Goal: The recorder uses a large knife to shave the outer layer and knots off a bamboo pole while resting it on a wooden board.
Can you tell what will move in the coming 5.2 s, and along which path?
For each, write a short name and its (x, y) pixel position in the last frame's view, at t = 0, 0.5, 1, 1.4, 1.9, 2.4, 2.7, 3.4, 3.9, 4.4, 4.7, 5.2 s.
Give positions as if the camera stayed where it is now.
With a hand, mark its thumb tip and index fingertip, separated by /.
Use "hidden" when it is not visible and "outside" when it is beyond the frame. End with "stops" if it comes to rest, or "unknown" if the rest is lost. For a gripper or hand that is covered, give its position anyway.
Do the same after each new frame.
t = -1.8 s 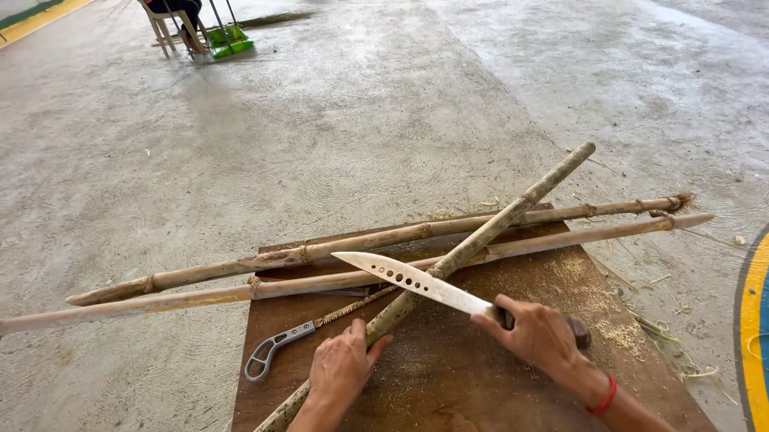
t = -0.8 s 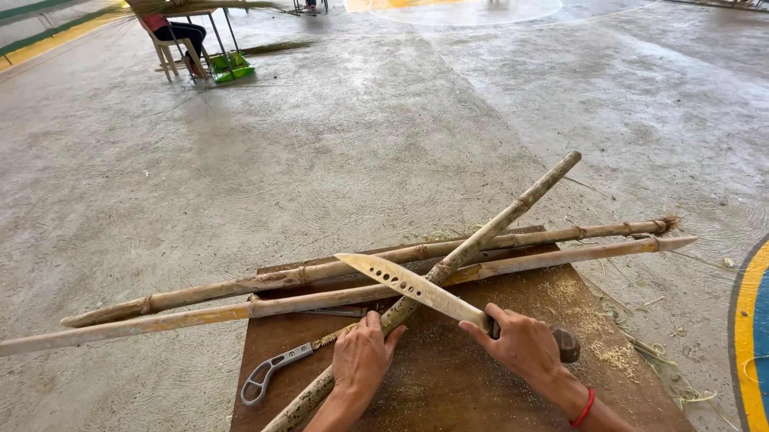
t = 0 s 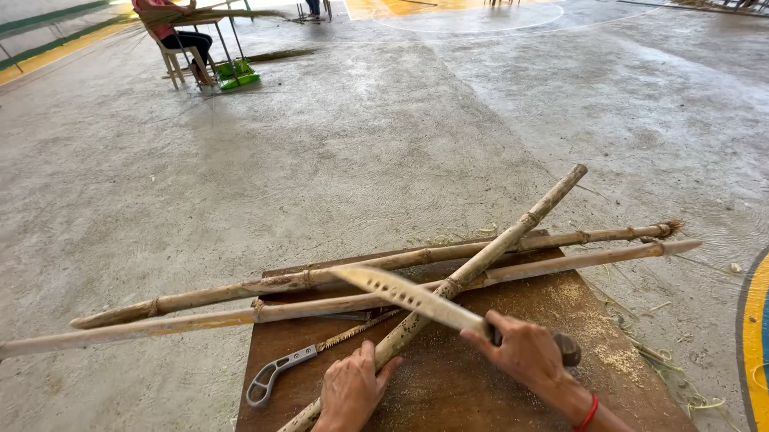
large knife with perforated blade: (449, 312) (449, 318) (468, 308) (466, 303) (461, 324) (444, 342) (465, 304) (475, 293) (471, 301) (473, 306) (495, 278) (486, 291)
right hand: (471, 334)/(494, 329) (472, 344)/(497, 343) (497, 336)/(515, 336) (489, 333)/(513, 337) (487, 348)/(509, 348) (479, 354)/(498, 340) (486, 337)/(508, 341) (499, 322)/(516, 325) (491, 331)/(514, 335) (497, 331)/(516, 333) (515, 312)/(533, 320) (508, 324)/(529, 330)

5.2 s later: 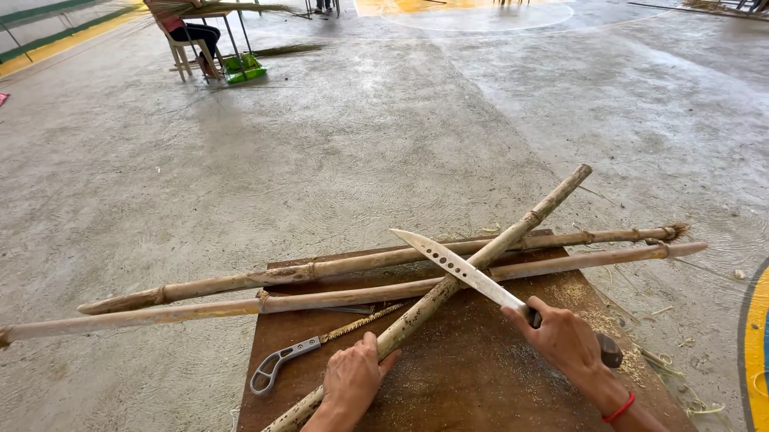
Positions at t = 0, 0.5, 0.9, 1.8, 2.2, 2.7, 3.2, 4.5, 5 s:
large knife with perforated blade: (489, 287) (478, 297) (476, 295) (549, 253) (461, 325) (457, 332) (492, 288) (520, 273) (480, 302)
right hand: (510, 320)/(530, 326) (500, 323)/(522, 326) (501, 325)/(522, 327) (556, 289)/(575, 295) (487, 350)/(503, 346) (487, 355)/(503, 353) (517, 321)/(538, 327) (535, 302)/(554, 313) (504, 329)/(525, 335)

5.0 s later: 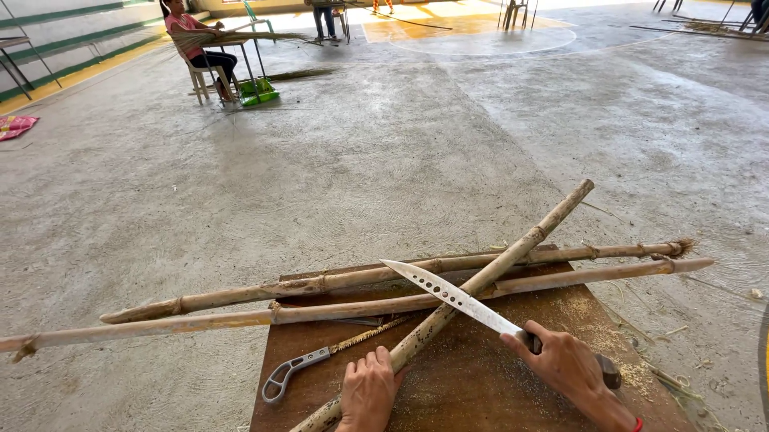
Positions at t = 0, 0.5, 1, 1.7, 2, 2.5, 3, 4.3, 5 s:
large knife with perforated blade: (487, 316) (483, 322) (474, 327) (478, 317) (458, 343) (495, 296) (494, 297) (485, 315) (463, 341)
right hand: (511, 343)/(533, 350) (506, 348)/(525, 350) (501, 351)/(520, 353) (501, 340)/(518, 343) (482, 359)/(505, 356) (516, 325)/(539, 334) (515, 326)/(538, 335) (511, 340)/(529, 346) (493, 362)/(513, 361)

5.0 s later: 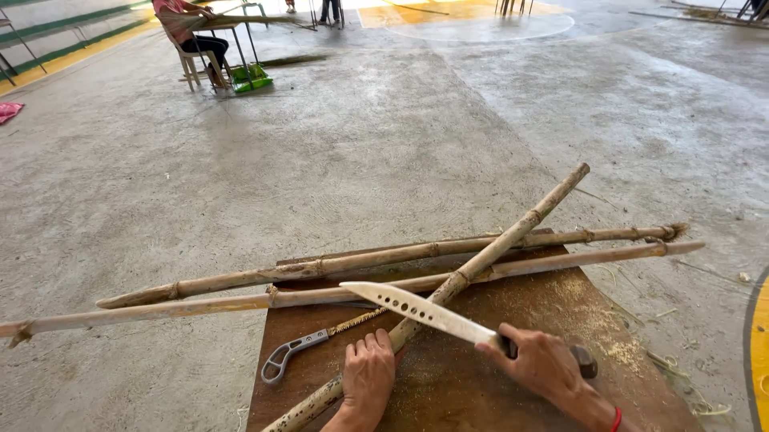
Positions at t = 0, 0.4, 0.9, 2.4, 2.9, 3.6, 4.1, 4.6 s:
large knife with perforated blade: (460, 325) (486, 307) (503, 282) (512, 281) stops
right hand: (490, 346)/(509, 345) (512, 332)/(531, 336) (527, 315)/(547, 323) (533, 313)/(554, 322) stops

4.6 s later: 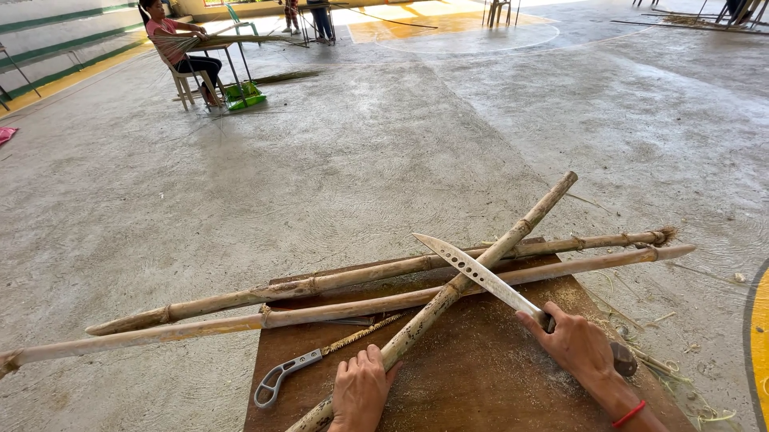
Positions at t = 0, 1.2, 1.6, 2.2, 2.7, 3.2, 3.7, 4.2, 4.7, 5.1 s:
large knife with perforated blade: (503, 290) (504, 289) (505, 289) (504, 291) (478, 318) (451, 354) (453, 352) (449, 352) (502, 280) (501, 276)
left hand: (396, 363)/(368, 360) (398, 364)/(368, 358) (398, 364)/(369, 359) (398, 364)/(368, 360) (398, 364)/(367, 354) (393, 369)/(367, 357) (395, 367)/(371, 367) (391, 372)/(375, 354) (392, 380)/(376, 356) (397, 381)/(376, 358)
right hand: (525, 322)/(548, 331) (528, 322)/(551, 330) (528, 322)/(551, 331) (527, 322)/(550, 331) (509, 340)/(523, 335) (480, 366)/(498, 365) (482, 367)/(505, 367) (481, 364)/(498, 358) (515, 304)/(535, 309) (516, 303)/(538, 303)

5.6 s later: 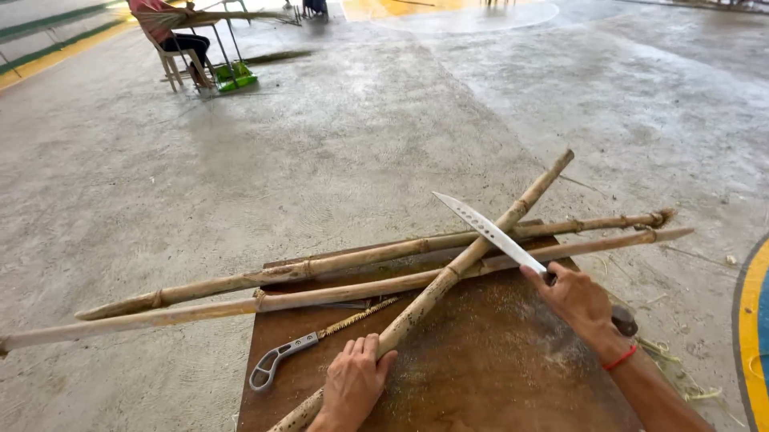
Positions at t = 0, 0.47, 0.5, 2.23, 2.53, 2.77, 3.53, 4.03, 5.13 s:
large knife with perforated blade: (513, 250) (476, 292) (458, 305) (582, 214) (588, 213) (565, 225) (452, 153) (558, 197) (557, 214)
speckled bamboo pole: (430, 294) (430, 286) (428, 287) (288, 212) (112, 58) (141, 87) (243, 186) (401, 287) (449, 306)
left hand: (390, 349)/(370, 334) (355, 377)/(330, 369) (356, 377)/(330, 369) (283, 233)/(245, 238) (169, 82)/(116, 90) unknown
right hand: (529, 277)/(552, 270) (492, 319)/(512, 322) (478, 331)/(500, 331) (590, 255)/(597, 269) (592, 258)/(598, 271) (577, 265)/(584, 279) (471, 204)/(482, 202) (561, 222)/(586, 239) (556, 233)/(584, 247)

